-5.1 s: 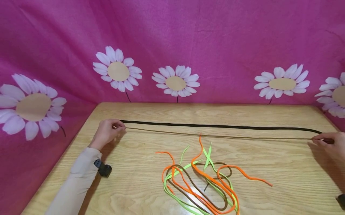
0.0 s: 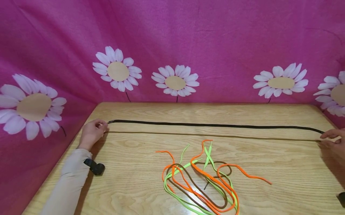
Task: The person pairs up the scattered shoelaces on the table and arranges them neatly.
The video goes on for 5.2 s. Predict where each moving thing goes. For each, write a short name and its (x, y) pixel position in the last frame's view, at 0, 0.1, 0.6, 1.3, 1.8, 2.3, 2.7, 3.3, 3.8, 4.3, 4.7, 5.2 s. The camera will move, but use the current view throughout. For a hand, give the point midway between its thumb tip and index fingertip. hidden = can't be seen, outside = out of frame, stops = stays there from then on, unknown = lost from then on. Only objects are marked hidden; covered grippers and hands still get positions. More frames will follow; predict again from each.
brown shoelace: (216, 206) (216, 206) (216, 206) (216, 206) (216, 206) (214, 205) (209, 194) (199, 164) (197, 151) (199, 145) (202, 142) (206, 135)
left hand: (112, 124) (114, 123) (139, 130) (186, 167) (197, 181) (191, 184) (183, 174) (160, 159) (142, 148) (127, 142) (121, 138) (115, 133)

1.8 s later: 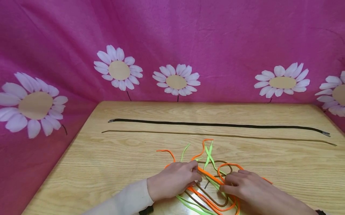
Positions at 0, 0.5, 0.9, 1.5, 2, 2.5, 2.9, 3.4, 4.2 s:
brown shoelace: (216, 204) (214, 205) (209, 194) (200, 163) (198, 150) (199, 144) (203, 141) (207, 135) (211, 128)
left hand: (197, 180) (192, 184) (184, 174) (161, 158) (143, 147) (128, 141) (122, 137) (116, 132) (111, 123)
right hand: (224, 191) (225, 193) (225, 181) (240, 166) (255, 153) (272, 146) (281, 141) (295, 136) (314, 128)

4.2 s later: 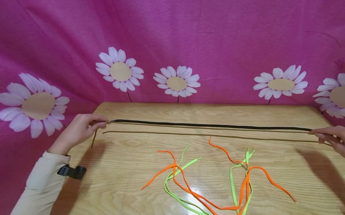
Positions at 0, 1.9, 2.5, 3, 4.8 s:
brown shoelace: (211, 128) (215, 135) stops
orange shoelace: (214, 205) (214, 205) (214, 205) (216, 209) (204, 185)
left hand: (113, 123) (116, 128) (173, 152) (178, 164) (149, 161)

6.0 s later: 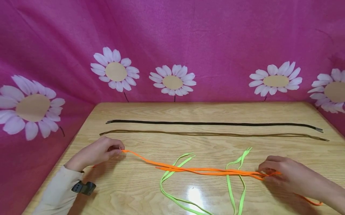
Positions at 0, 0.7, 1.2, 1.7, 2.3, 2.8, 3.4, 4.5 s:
orange shoelace: (189, 170) (183, 168) (184, 161) (196, 151) (206, 142) (209, 143) (208, 143) (206, 141)
left hand: (127, 151) (121, 148) (117, 147) (115, 144) (120, 138) (130, 137) (130, 136) (127, 132)
right hand: (260, 174) (245, 171) (254, 171) (279, 153) (294, 141) (294, 146) (291, 142) (290, 140)

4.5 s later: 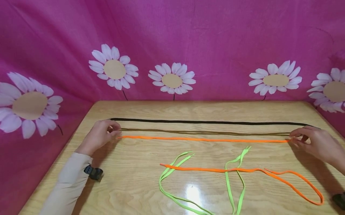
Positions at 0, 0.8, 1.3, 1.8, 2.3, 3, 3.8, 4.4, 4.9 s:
orange shoelace: (265, 171) (265, 171) (263, 171) (261, 166) (257, 165) (245, 165) (220, 168) (208, 134) (206, 141)
left hand: (126, 131) (164, 166) (165, 164) (164, 157) (158, 156) (152, 152) (126, 139) (117, 136) (121, 137)
right hand: (289, 139) (264, 169) (264, 169) (266, 166) (269, 169) (271, 156) (295, 132) unknown

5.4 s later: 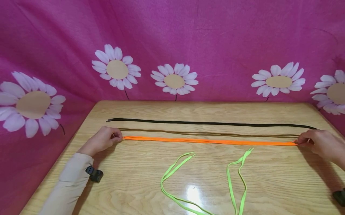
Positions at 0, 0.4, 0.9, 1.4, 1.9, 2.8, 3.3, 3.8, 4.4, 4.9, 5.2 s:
neon green shoelace: (206, 211) (206, 211) (206, 211) (206, 211) (204, 206) (212, 162) (211, 151) stops
left hand: (126, 138) (127, 138) (142, 142) (177, 181) (158, 190) (153, 162) (139, 146) (133, 144) (127, 147) (132, 146) (143, 153)
right hand: (297, 143) (298, 142) (267, 144) (232, 167) (257, 179) (276, 162) (286, 155) (289, 150) (294, 152) (294, 151) (297, 151)

